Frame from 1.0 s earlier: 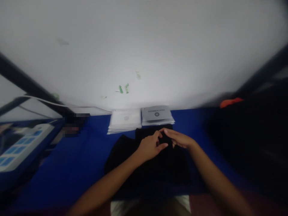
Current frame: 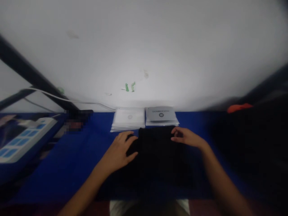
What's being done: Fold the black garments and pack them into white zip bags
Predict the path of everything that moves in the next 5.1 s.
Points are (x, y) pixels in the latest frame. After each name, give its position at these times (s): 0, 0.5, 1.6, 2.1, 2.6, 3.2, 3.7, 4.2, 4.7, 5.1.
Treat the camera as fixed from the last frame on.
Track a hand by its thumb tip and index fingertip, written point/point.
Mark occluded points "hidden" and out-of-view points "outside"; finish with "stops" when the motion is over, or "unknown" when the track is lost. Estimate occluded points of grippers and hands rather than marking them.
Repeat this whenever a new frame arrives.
translucent ROCKBROS zip bag: (161, 114) (161, 114) (161, 114) (161, 114) (161, 114) (161, 114) (182, 143) (163, 172) (149, 153) (144, 146)
left hand: (135, 150)/(137, 138) (143, 130)/(139, 133) (138, 146)/(141, 142) (132, 169)/(134, 166) (146, 165)/(144, 157) (149, 138)/(147, 139) (146, 128)/(144, 131) (155, 143)/(152, 146) (142, 127)/(139, 132) (137, 123)/(133, 128)
right hand: (172, 139)/(172, 135) (175, 140)/(170, 130) (174, 155)/(170, 147) (189, 177)/(176, 149) (176, 158)/(179, 162) (175, 119)/(179, 122) (180, 116)/(181, 119) (154, 139)/(156, 141) (160, 140)/(164, 143) (165, 139)/(165, 140)

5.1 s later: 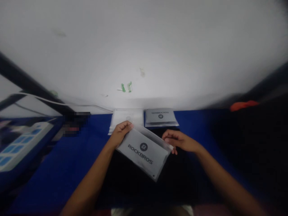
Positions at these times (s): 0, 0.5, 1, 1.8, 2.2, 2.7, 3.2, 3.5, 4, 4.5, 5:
translucent ROCKBROS zip bag: (143, 151) (149, 159) (154, 163) (150, 122) (149, 120) (128, 114) (127, 117) stops
black garment: hidden hidden hidden (171, 133) (165, 137) (162, 150) (161, 150) (163, 152) (169, 157) (162, 155) (146, 161)
left hand: (134, 126)/(131, 131) (140, 130)/(138, 135) (144, 133)/(143, 138) (137, 131)/(134, 134) (146, 137)/(147, 138) (116, 119)/(116, 124) (116, 117)/(109, 116) (157, 151)/(157, 141) (179, 164)/(170, 148) (152, 148)/(149, 146) (108, 162)/(107, 150)
right hand: (165, 142)/(164, 143) (163, 146)/(160, 143) (165, 163)/(161, 159) (171, 128)/(169, 123) (168, 130)/(167, 125) (173, 149)/(167, 140) (172, 150)/(165, 142) (174, 151)/(166, 142) (175, 141)/(173, 139) (177, 152)/(172, 145) (179, 153)/(176, 144)

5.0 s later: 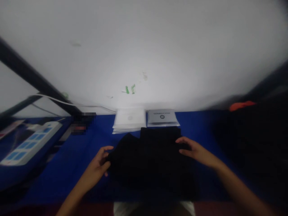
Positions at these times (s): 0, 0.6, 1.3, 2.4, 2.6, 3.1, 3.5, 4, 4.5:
translucent ROCKBROS zip bag: (162, 117) (162, 117) (162, 117) (162, 117) (162, 117) (162, 117) (167, 110) (172, 164) (161, 176)
black garment: (148, 158) (159, 162) (158, 157) (161, 159) (161, 159) (161, 159) (161, 159) hidden hidden
left hand: (113, 158)/(112, 147) (139, 145)/(142, 143) (141, 135)/(138, 135) (153, 145)/(156, 140) (150, 141)/(151, 139) (150, 144)/(152, 135) (151, 144)/(152, 136) (145, 127)/(148, 132) (155, 143)/(150, 146)
right hand: (179, 151)/(177, 143) (182, 148)/(177, 144) (176, 130)/(178, 130) (175, 135)/(173, 131) (176, 130)/(174, 131) (175, 123)/(178, 125) (182, 109)/(184, 111) (161, 128)/(162, 131) (153, 140)/(154, 141)

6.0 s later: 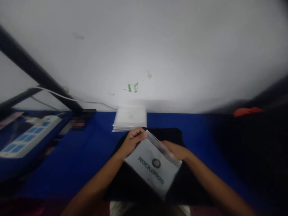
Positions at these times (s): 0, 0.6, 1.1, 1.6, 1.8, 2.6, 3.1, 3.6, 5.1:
translucent ROCKBROS zip bag: (153, 165) (162, 125) (155, 121) (140, 115) (130, 114) (131, 117) stops
black garment: hidden hidden (163, 139) (159, 148) (161, 152) (163, 154) (171, 157) (156, 157) (159, 159)
left hand: (147, 133)/(144, 138) (153, 140)/(149, 143) (145, 130)/(143, 133) (126, 119)/(125, 123) (117, 118)/(117, 122) (157, 152)/(156, 140) (185, 172)/(176, 158) (136, 154)/(140, 141) (144, 139)/(141, 138)
right hand: (159, 161)/(154, 159) (166, 130)/(166, 124) (161, 131)/(160, 128) (165, 148)/(161, 142) (167, 153)/(163, 148) (172, 147)/(167, 141) (172, 142)/(169, 141) (177, 158)/(173, 144) (180, 137)/(182, 134)

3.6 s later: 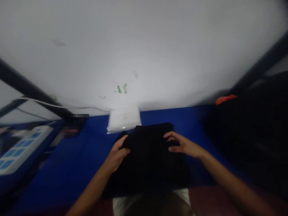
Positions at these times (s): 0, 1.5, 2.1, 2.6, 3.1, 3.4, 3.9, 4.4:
black garment: (151, 152) (155, 153) (156, 157) (153, 157) stops
left hand: (130, 150)/(133, 138) (138, 137)/(135, 136) (135, 159)/(134, 159) (139, 181)/(136, 175) (146, 145)/(148, 137) stops
right hand: (169, 149)/(165, 138) (172, 130)/(173, 127) (181, 154)/(180, 153) (176, 169)/(178, 167) (155, 135)/(159, 137) stops

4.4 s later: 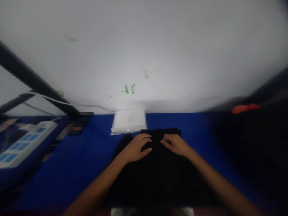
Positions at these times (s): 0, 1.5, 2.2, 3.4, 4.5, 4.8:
left hand: (151, 150)/(153, 142) (151, 149)/(153, 142) (151, 149)/(153, 143) (151, 150)/(153, 143) (151, 149)/(153, 142) (147, 156)/(150, 151)

